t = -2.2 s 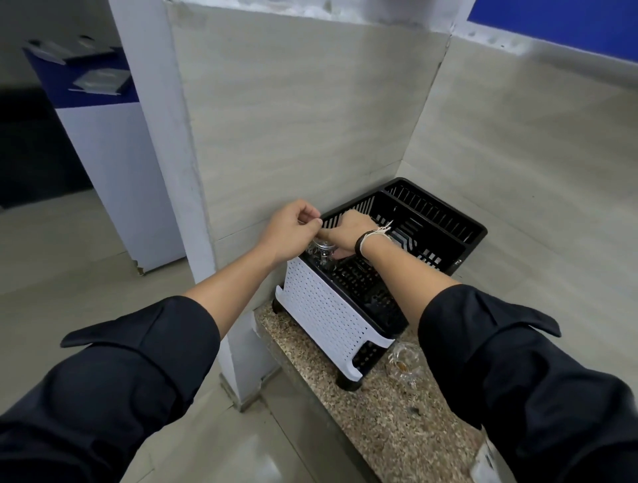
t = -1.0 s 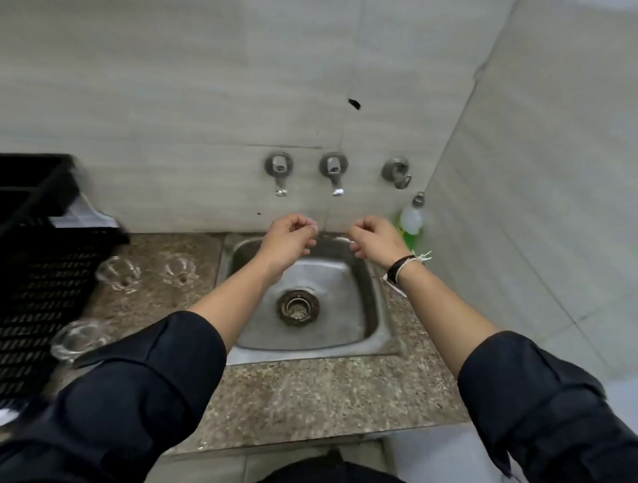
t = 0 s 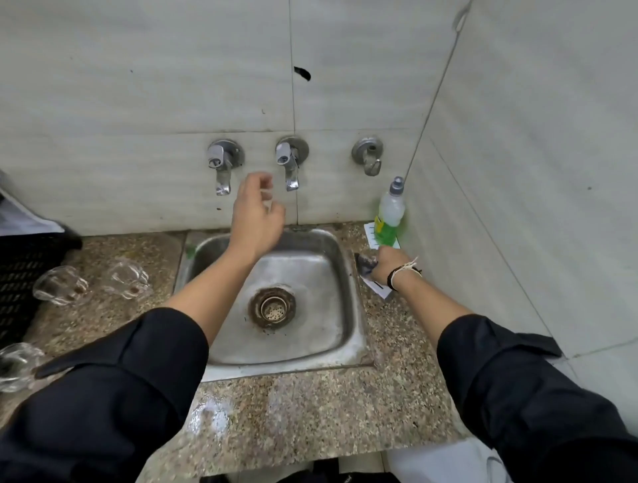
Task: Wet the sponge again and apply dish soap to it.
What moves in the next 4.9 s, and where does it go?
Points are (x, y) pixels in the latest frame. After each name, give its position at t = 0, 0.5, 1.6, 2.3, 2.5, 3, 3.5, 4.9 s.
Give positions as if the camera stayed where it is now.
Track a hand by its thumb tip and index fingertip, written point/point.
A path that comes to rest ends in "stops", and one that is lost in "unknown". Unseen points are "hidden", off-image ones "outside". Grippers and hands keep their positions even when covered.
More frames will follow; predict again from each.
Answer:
dark scrub sponge: (366, 265) (291, 226) (283, 224) (282, 219) (277, 217) (280, 217) (278, 213) (284, 202)
left hand: (273, 204)/(270, 179) (273, 167)/(286, 155) (309, 147)/(294, 141) stops
right hand: (364, 270)/(378, 266) (293, 233)/(304, 224) (288, 230)/(295, 212) (285, 219)/(298, 204) (282, 216)/(295, 202) (280, 209)/(296, 200) (287, 209)/(293, 206) (297, 203)/(300, 198)

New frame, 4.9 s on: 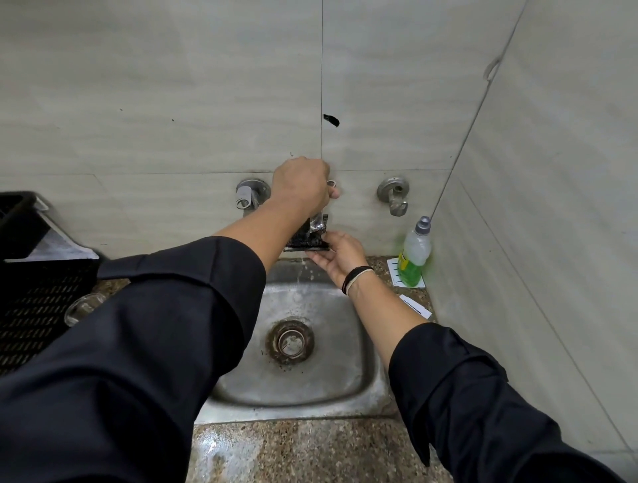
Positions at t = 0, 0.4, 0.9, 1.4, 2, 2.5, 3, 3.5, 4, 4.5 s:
dark scrub sponge: (307, 240) (327, 241) (344, 259) (322, 304) (319, 303) (313, 300) (309, 299) (312, 298) (315, 293) (319, 292)
green dish soap bottle: (415, 254) (415, 254) (415, 254) (415, 254) (415, 249) (390, 271) (375, 265) (381, 255) (388, 243) (394, 250)
left hand: (335, 186)/(321, 182) (334, 189)/(321, 184) (310, 218)/(313, 196) (311, 298)/(317, 296) (297, 294)/(310, 295) (294, 311)/(307, 296) (285, 304)/(294, 296) (285, 300)/(302, 292) (287, 293)/(308, 286) (289, 288)/(310, 285)
right hand: (320, 241)/(323, 236) (338, 251)/(338, 242) (358, 269)/(360, 261) (342, 296)/(345, 296) (403, 246)/(415, 249) (376, 279)/(396, 258) (369, 286)/(360, 253) (373, 273)/(351, 255) (377, 266)/(357, 248) (385, 273)/(365, 252)

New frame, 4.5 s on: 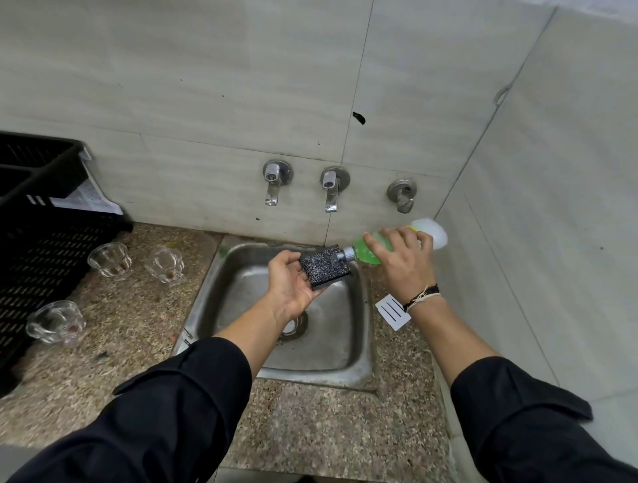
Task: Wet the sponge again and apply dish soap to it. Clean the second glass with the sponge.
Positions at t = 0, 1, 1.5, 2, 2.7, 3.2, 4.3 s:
clear glass cup: (57, 323) (57, 323) (57, 323) (57, 323) (57, 324) (125, 290) (266, 286)
dark scrub sponge: (325, 267) (305, 267) (300, 274) (246, 280) (149, 293) (209, 291) (308, 282)
green dish soap bottle: (396, 243) (413, 245) (407, 245) (406, 251) stops
left hand: (300, 257)/(317, 260) (280, 252)/(300, 259) (274, 256)/(296, 268) (214, 268)/(239, 278) (80, 344)/(84, 337) (131, 317)/(138, 319) (262, 296)/(250, 313)
right hand: (386, 257)/(372, 236) (407, 242)/(423, 240) (387, 253)/(403, 252) (261, 287)/(261, 281) (161, 299)/(165, 290) (222, 302)/(225, 293) (319, 292)/(317, 269)

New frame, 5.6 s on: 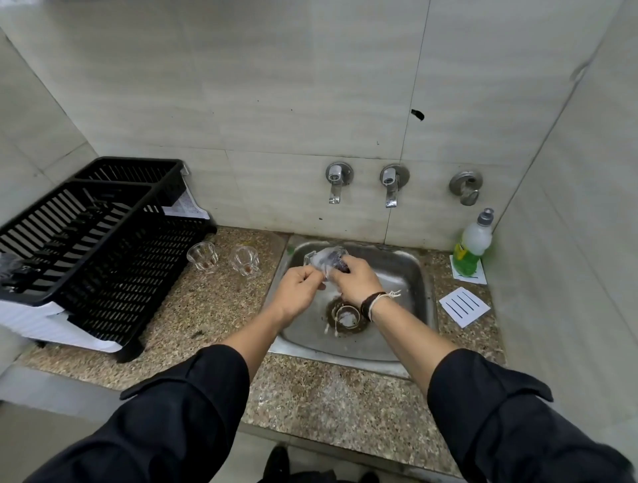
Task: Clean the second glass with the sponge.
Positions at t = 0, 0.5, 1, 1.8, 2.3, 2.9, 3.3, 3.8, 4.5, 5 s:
clear glass cup: (325, 261) (322, 269) (325, 271) (328, 267) (330, 255) (321, 255) (326, 264) (330, 275) (333, 258) (327, 259)
dark scrub sponge: (337, 262) (331, 271) (332, 277) (334, 273) (336, 263) (324, 258) (335, 263) (329, 259) (347, 254) (331, 258)
left hand: (319, 276)/(319, 290) (316, 282)/(317, 292) (314, 277)/(312, 288) (324, 274)/(324, 292) (337, 279)/(318, 265) (308, 231)/(308, 240) (311, 245)/(307, 252) (315, 263)/(337, 262) (328, 280)/(323, 249) (329, 273)/(322, 254)
right hand: (331, 273)/(330, 276) (339, 282)/(331, 281) (351, 287)/(321, 271) (325, 284)/(333, 277) (353, 272)/(330, 255) (334, 290)/(316, 255) (335, 252)/(327, 258) (334, 266)/(334, 248) (344, 267)/(343, 246) (335, 273)/(326, 245)

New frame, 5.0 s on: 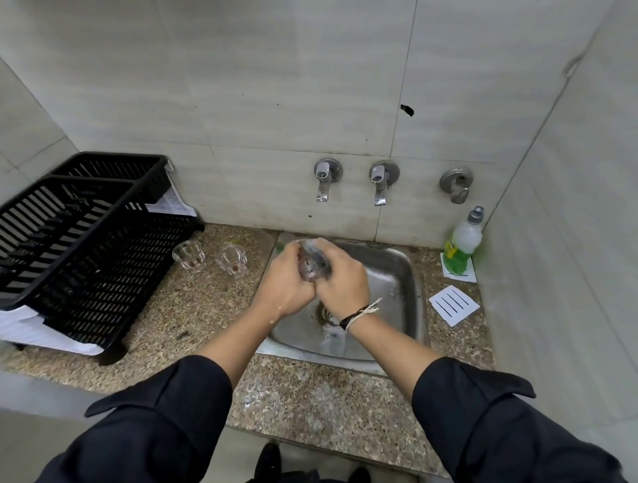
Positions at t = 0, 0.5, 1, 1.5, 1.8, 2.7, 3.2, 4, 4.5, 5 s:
clear glass cup: (310, 262) (311, 265) (301, 263) (301, 263) (303, 258) (304, 253) (313, 252) (300, 252) (302, 251) (303, 247)
dark scrub sponge: (318, 258) (317, 259) (307, 269) (323, 250) (328, 255) (331, 252) (331, 245) (330, 246) (335, 238) (324, 247)
left hand: (315, 274)/(309, 254) (317, 274)/(310, 255) (307, 276)/(302, 253) (304, 276)/(295, 255) (294, 269)/(294, 255) (308, 268)/(308, 264) (309, 260)/(301, 240) (311, 268)/(318, 260) (309, 249)/(316, 246) (312, 232)/(316, 245)
right hand: (321, 274)/(312, 245) (319, 276)/(313, 246) (318, 281)/(304, 253) (311, 267)/(318, 261) (312, 261)/(319, 258) (310, 254)/(326, 243) (325, 258)/(326, 238) (306, 233)/(312, 246) (292, 230)/(312, 245) (285, 236)/(308, 244)

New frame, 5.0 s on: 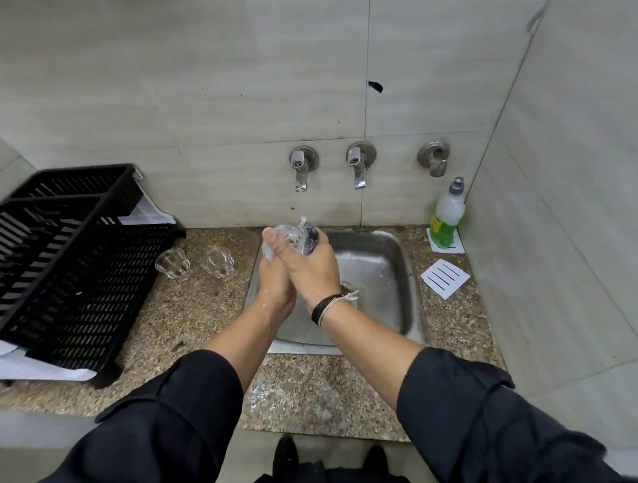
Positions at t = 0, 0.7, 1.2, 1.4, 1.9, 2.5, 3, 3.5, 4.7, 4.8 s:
clear glass cup: (286, 241) (292, 255) (303, 270) (298, 261) (294, 257) (287, 245) (287, 247) (296, 258) (281, 270) (277, 265)
dark scrub sponge: (308, 238) (313, 232) (298, 236) (292, 238) (315, 242) (304, 242) (294, 246) (315, 241) (285, 269) hidden
left hand: (293, 224)/(300, 236) (289, 249)/(301, 229) (290, 257)/(276, 240) (287, 257)/(269, 236) (286, 251)/(267, 224) (290, 258)/(279, 229) (288, 250)/(286, 242) (290, 268)/(292, 256) (279, 259)/(281, 262) (274, 257)/(280, 259)
right hand: (265, 232)/(291, 237) (311, 207)/(299, 222) (275, 230)/(296, 250) (294, 222)/(300, 245) (301, 258)/(299, 234) (301, 256)/(290, 230) (291, 264)/(285, 229) (302, 264)/(292, 249) (287, 272)/(285, 277) (285, 275)/(279, 279)

